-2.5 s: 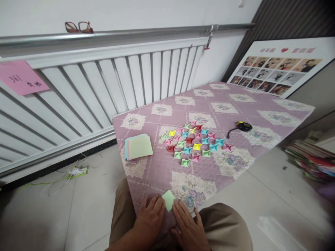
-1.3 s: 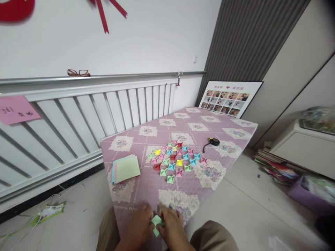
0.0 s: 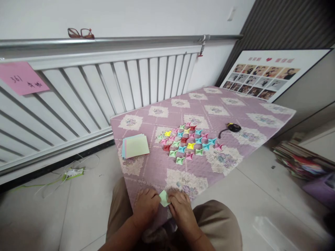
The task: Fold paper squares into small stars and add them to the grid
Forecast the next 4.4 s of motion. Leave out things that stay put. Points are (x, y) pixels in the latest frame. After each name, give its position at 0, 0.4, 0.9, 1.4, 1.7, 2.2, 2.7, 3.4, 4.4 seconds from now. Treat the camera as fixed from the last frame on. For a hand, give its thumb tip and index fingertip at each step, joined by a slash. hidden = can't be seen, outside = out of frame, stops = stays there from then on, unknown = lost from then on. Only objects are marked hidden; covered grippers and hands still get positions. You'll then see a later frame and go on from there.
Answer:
left hand: (158, 200)/(159, 202) (157, 197)/(157, 201) (158, 195)/(156, 199) (158, 195)/(156, 197) (157, 194)/(156, 195) (162, 198)/(164, 196) (160, 204)/(165, 197) (152, 206)/(159, 197) (151, 200)/(159, 192)
right hand: (172, 202)/(167, 201) (170, 199)/(169, 201) (169, 195)/(171, 200) (168, 195)/(171, 200) (169, 195)/(172, 201) (170, 195)/(172, 198) (165, 215)/(161, 198) (170, 217)/(165, 201) (168, 197)/(166, 196)

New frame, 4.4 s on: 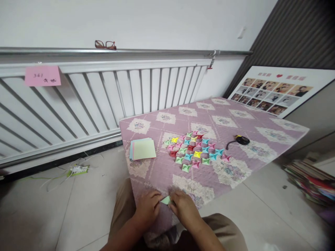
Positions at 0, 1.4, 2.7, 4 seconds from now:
light green folded origami paper: (166, 201) (168, 193) (170, 204) (170, 202)
left hand: (157, 204)/(165, 198) (164, 197)/(168, 186) (164, 207)/(166, 209) (170, 206)/(171, 208)
right hand: (173, 203)/(171, 202) (173, 194)/(171, 197) unknown

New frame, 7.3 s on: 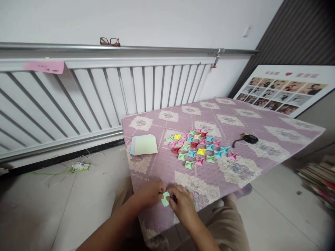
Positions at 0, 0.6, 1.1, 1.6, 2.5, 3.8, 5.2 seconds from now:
right hand: (170, 198)/(168, 196) (169, 196)/(169, 197) (172, 198)/(170, 200) (169, 200)/(170, 206) (168, 213)/(164, 201) (168, 202)/(165, 200) (167, 205)/(165, 200)

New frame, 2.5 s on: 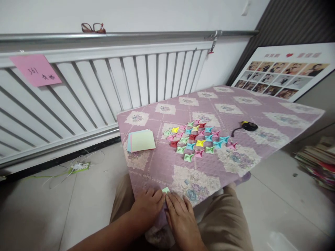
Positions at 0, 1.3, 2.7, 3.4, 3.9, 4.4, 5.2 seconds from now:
left hand: (161, 205)/(165, 195) (161, 198)/(162, 196) (162, 199)/(160, 196) (163, 198)/(160, 196) (164, 200)/(162, 195) (162, 192)/(162, 194) (160, 193)/(162, 191)
right hand: (168, 208)/(164, 196) (168, 197)/(165, 195) (168, 199)/(165, 195) (168, 201)/(165, 196) (167, 196)/(165, 195) (168, 197)/(164, 194) (169, 195)/(168, 198)

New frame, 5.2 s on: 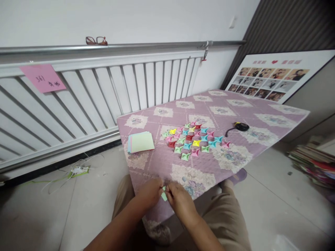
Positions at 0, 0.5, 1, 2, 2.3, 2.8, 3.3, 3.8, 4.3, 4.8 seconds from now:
left hand: (160, 190)/(161, 189) (161, 191)/(161, 191) (162, 199)/(164, 195) (162, 195)/(163, 197) (160, 192)/(162, 196) (159, 190)/(159, 193) (160, 187)/(159, 191) (160, 188)/(158, 191) (160, 188)/(158, 189) (163, 193)/(165, 193)

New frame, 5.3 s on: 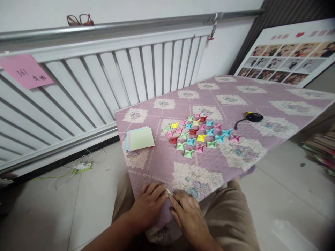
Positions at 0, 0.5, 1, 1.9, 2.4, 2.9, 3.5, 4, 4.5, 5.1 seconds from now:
left hand: (162, 205)/(168, 192) (162, 211)/(169, 192) (156, 207)/(164, 192) (152, 205)/(164, 192) (153, 206)/(161, 194) (160, 195)/(163, 193) (159, 192)/(161, 196) (157, 192)/(160, 195) (155, 193)/(158, 195) (154, 192)/(157, 194)
right hand: (173, 206)/(168, 196) (172, 207)/(168, 194) (166, 211)/(164, 195) (172, 218)/(170, 198) (169, 199)/(168, 195) (169, 196)/(167, 198) (169, 194)/(169, 201) (170, 195)/(168, 198) (174, 193)/(171, 196) (179, 193)/(177, 194)

